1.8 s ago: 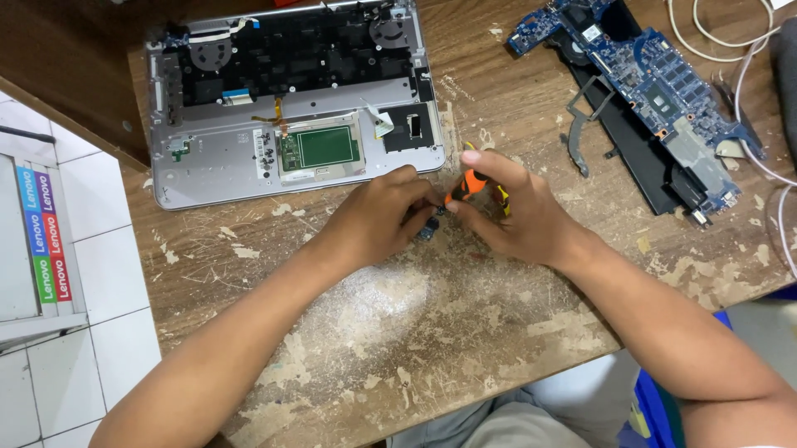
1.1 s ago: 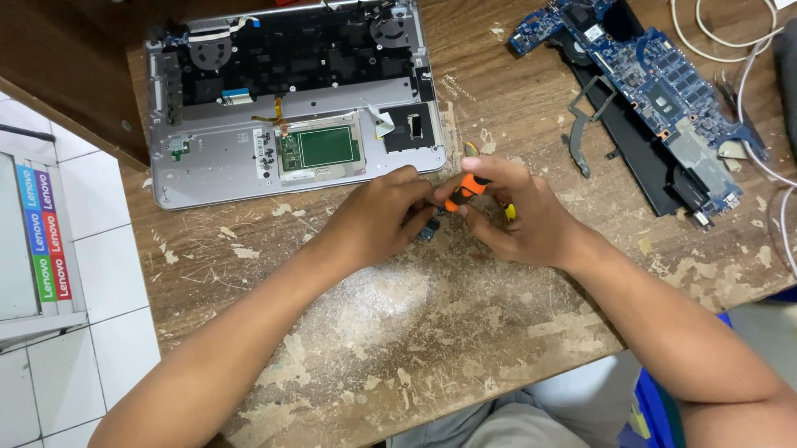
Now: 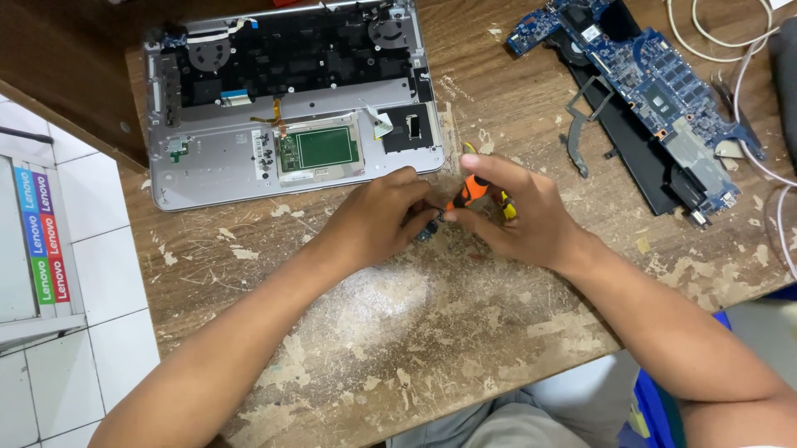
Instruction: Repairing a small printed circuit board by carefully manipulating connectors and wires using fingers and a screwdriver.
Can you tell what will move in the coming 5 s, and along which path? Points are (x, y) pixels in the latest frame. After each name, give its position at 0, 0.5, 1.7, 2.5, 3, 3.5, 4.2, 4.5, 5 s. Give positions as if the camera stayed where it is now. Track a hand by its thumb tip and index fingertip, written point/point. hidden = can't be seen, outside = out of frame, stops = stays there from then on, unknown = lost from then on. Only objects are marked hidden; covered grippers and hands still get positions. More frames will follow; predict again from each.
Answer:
orange and black screwdriver: (467, 194) (468, 196) (462, 211) (467, 200) (468, 195) (469, 194) (470, 192) (465, 199) (464, 205)
left hand: (426, 218)/(431, 212) (424, 219)/(430, 212) (430, 227)/(433, 213) (434, 239)/(434, 216) stops
right hand: (459, 210)/(468, 160) (454, 217)/(465, 158) (459, 230)/(454, 183) (465, 220)/(468, 172) (463, 218)/(471, 160) (461, 215)/(467, 154) (461, 214)/(468, 151) (462, 219)/(462, 162) (461, 222)/(458, 177)

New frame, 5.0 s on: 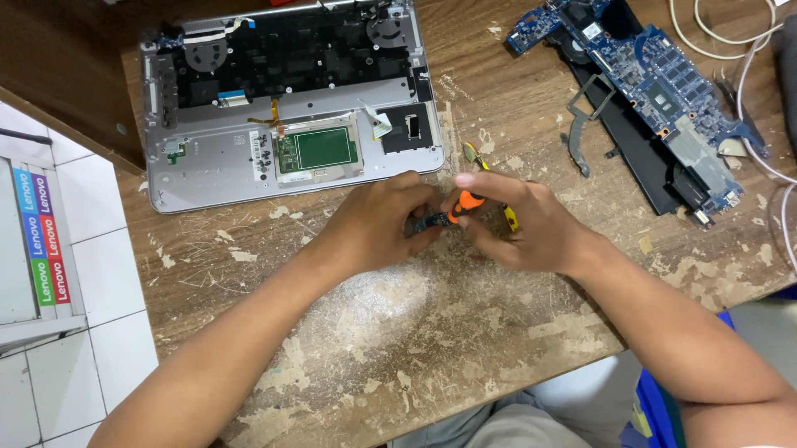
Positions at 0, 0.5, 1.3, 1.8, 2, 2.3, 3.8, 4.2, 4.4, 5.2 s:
right hand: (461, 223)/(458, 177) (458, 226)/(454, 177) (460, 225)/(461, 178) (462, 224)/(464, 172) (463, 225)/(455, 175) (462, 224)/(463, 178) (456, 228)/(459, 170) (468, 222)/(470, 172) (463, 227)/(458, 179) (458, 214)/(465, 159)

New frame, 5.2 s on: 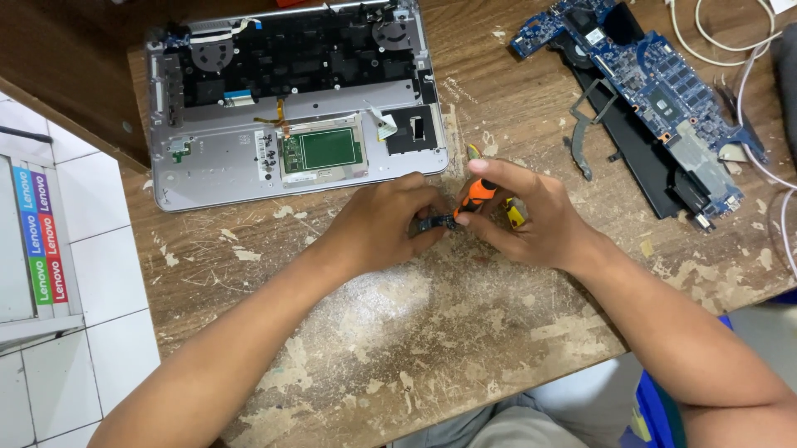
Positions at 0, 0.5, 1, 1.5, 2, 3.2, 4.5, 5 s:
orange and black screwdriver: (474, 198) (475, 197) (475, 196) (469, 205) (470, 209) (467, 211) stops
right hand: (461, 215)/(470, 160) (462, 215)/(471, 159) (462, 215)/(470, 158) (467, 223)/(467, 167) (459, 228)/(459, 178) (466, 229)/(459, 182) (465, 226)/(459, 180) (468, 232)/(459, 191)

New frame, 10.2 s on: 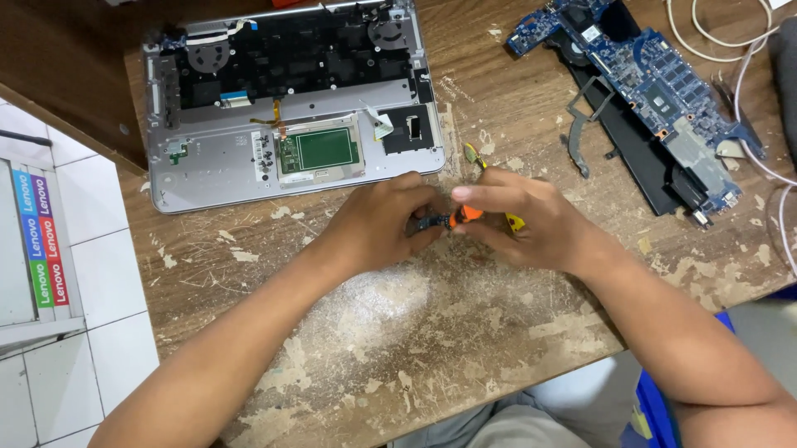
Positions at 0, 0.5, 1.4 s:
right hand: (466, 228)/(457, 193) (463, 222)/(457, 184) (455, 227)/(469, 174)

